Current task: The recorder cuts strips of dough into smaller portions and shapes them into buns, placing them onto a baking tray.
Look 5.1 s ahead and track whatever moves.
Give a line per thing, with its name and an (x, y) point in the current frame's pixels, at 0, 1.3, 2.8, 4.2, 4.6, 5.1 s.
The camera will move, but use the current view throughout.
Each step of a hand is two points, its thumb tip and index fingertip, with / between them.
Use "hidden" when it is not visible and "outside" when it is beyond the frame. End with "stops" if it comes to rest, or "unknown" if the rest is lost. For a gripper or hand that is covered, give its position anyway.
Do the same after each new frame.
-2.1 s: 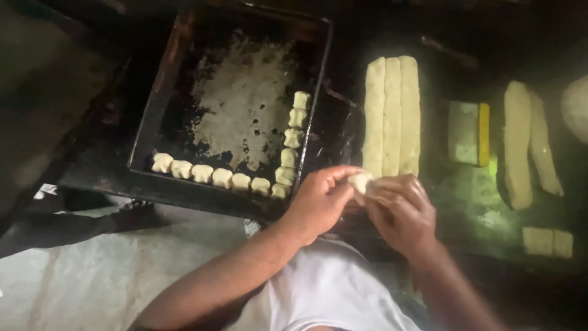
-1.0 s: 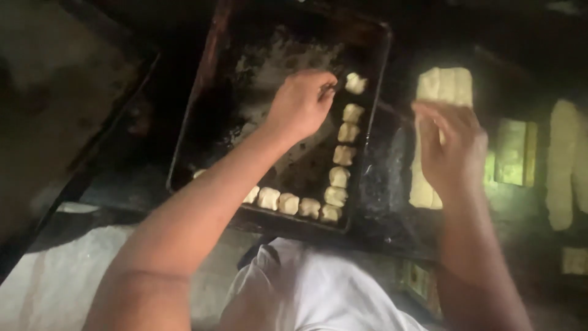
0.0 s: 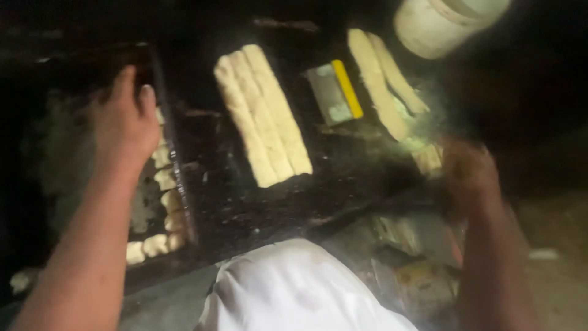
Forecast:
small dough piece: (428, 160) (300, 187) (228, 184) (78, 80) (129, 77) (147, 77)
left hand: (154, 93)/(141, 75) (299, 200)/(298, 194) (230, 185)/(233, 170) (92, 143)/(86, 131) (134, 72)/(122, 71) (154, 75)/(150, 70)
right hand: (446, 160)/(443, 147) (304, 183)/(295, 170) (258, 199)/(249, 195) (147, 70)/(147, 63) (304, 154)/(301, 147) (338, 171)/(336, 162)

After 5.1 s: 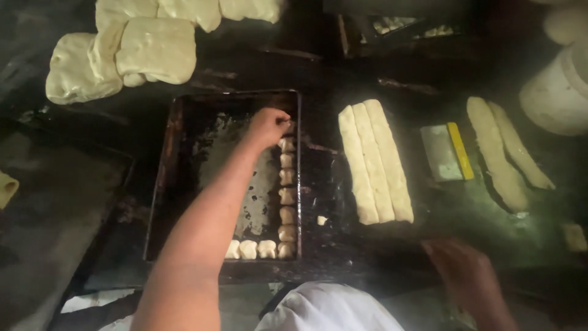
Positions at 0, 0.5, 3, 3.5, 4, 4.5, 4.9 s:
small dough piece: (286, 124) hidden (269, 149) stops
small dough piece: (575, 237) (566, 262) (309, 202) stops
long dough strip: (391, 160) (391, 160) (413, 278) (473, 288) (468, 283) (476, 285) (464, 275)
left hand: (289, 123)/(287, 119) (281, 125)/(282, 118) (372, 274)/(374, 278) (422, 292)/(417, 281) (418, 289)/(418, 282) (403, 289)/(404, 281) (378, 280)/(378, 271)
right hand: (432, 254)/(431, 244) (553, 254)/(551, 241) unknown

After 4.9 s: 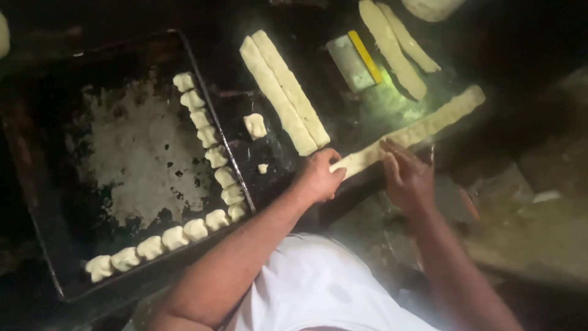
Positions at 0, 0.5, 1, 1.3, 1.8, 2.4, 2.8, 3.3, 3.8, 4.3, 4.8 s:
dough scraper with yellow handle: (354, 61) (354, 61) (354, 61) (354, 61) (356, 64) (329, 177) (373, 143) (462, 109) (484, 68) (354, 71) (354, 71)
long dough strip: (409, 134) (391, 140) (374, 147) (371, 150) (379, 149) (383, 149) (409, 130) hidden hidden hidden hidden
small dough piece: hidden hidden hidden hidden hidden (298, 195) (298, 195) (298, 195) (298, 195) (323, 188) (265, 196)
left hand: (343, 170)/(339, 163) (317, 183)/(309, 171) (271, 189)/(267, 187) (273, 194)/(264, 187) (271, 195)/(269, 191) (278, 199)/(277, 197) (280, 196)/(280, 193) (297, 191)/(289, 187) (296, 202)/(289, 187) (312, 197)/(299, 184) (263, 202)/(265, 190)
right hand: (378, 162)/(378, 146) (335, 194)/(327, 179) (292, 220)/(285, 198) (340, 126)/(342, 108) (349, 66)/(376, 24) (340, 181)/(346, 155) (385, 146)/(393, 127) (453, 109)/(462, 102) (478, 69)/(479, 55) (347, 165)/(332, 151) (272, 156)/(268, 148)

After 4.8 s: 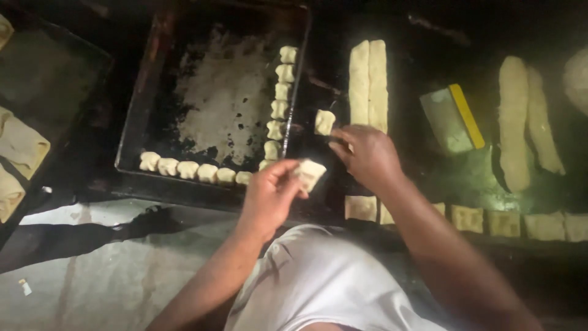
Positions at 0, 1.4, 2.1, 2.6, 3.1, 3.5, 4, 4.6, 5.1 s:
small dough piece: (324, 122) (352, 154) (353, 159) (344, 160) (332, 154) (344, 124) (309, 40) stops
small dough piece: (310, 175) (309, 154) stops
left hand: (305, 180)/(311, 172) (354, 173)/(357, 162) (351, 170)/(351, 170) (347, 172)/(356, 155) (328, 163)/(332, 149) (278, 145)/(276, 114) (206, 163)/(205, 148) (190, 159)/(189, 148) (196, 161)/(193, 150)
right hand: (333, 148)/(334, 140) (355, 162)/(354, 153) (366, 156)/(359, 146) (348, 178)/(352, 163) (337, 154)/(332, 138) (350, 115)/(353, 114) (312, 52)/(316, 30) (314, 44)/(316, 32) (319, 35)/(321, 30)

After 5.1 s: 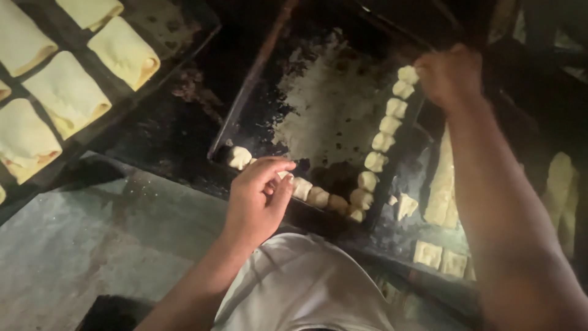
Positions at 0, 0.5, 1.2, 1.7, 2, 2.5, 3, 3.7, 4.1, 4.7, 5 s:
small dough piece: (407, 206) (407, 206) (397, 204) (393, 202) (404, 197) (398, 199) (422, 224) (439, 235) (456, 254) (412, 230) (417, 239)
small dough piece: (428, 254) (428, 254) (409, 253) (397, 253) (432, 257) hidden hidden hidden hidden hidden hidden
left hand: (292, 181)/(293, 168) (326, 185)/(328, 173) (402, 218)/(397, 209) (388, 205)/(394, 198) (399, 209)/(409, 199) (394, 203)/(395, 202) (423, 238)/(429, 230) (429, 227)/(436, 220) (435, 257)/(417, 253) (386, 233)/(374, 229) (406, 240)/(409, 224)
right hand: (415, 74)/(417, 70) (468, 194)/(463, 190) (395, 224)/(401, 212) (393, 243)/(394, 238) (442, 264)/(429, 255) (399, 244)/(397, 228) (429, 214)/(433, 212) (426, 249)/(435, 243) (446, 245)/(445, 234) (410, 221)/(408, 201) (412, 229)/(418, 225)

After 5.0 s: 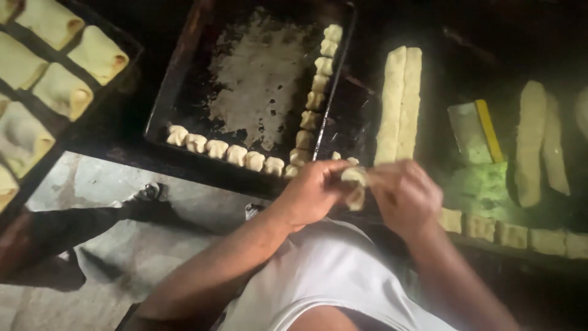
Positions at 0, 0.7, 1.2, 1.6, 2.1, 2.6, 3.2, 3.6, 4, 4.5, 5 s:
small dough piece: (355, 183) (322, 175) (282, 150) (301, 147) (293, 158) (305, 154) stops
small dough piece: (419, 222) (419, 222) (419, 222) (419, 222) (419, 222) (419, 222) (325, 169) (311, 155) (367, 187) (394, 192) (412, 189)
left hand: (359, 191)/(363, 176) (327, 183)/(323, 174) (267, 143)/(268, 130) (307, 153)/(309, 145) (291, 159)/(296, 152) (290, 154)/(294, 143) (328, 172)/(335, 164) (314, 159)/(317, 139) (372, 205)/(374, 195) (394, 179)/(405, 180) (410, 201)/(405, 178)
right hand: (363, 179)/(366, 173) (339, 179)/(330, 158) (307, 156)/(307, 149) (373, 167)/(371, 156) (424, 192)/(424, 186) (436, 214)/(441, 202) (355, 175)/(357, 166) (376, 202)/(375, 195) (383, 182)/(389, 170) (400, 208)/(406, 193) (422, 191)/(423, 182)

